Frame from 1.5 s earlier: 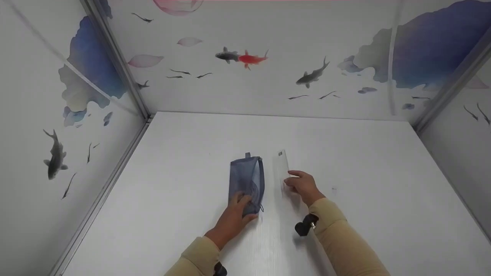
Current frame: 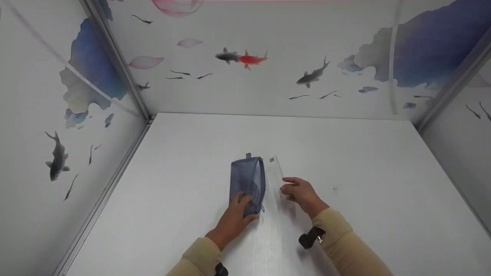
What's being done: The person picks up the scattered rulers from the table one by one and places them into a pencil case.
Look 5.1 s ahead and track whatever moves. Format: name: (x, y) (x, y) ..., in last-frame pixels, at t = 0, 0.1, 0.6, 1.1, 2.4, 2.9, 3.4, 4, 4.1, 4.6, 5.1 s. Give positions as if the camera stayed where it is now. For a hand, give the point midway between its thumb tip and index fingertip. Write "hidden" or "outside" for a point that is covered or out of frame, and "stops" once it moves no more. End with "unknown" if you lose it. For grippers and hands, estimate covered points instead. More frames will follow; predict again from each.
clear plastic ruler: (277, 177) (275, 177) (270, 179) (266, 181) (260, 182) (257, 180) (256, 181) hidden hidden hidden hidden
right hand: (285, 185) (284, 186) (279, 187) (274, 189) (266, 187) (263, 187) (264, 187) (275, 185) (277, 185) (287, 184) (296, 184)

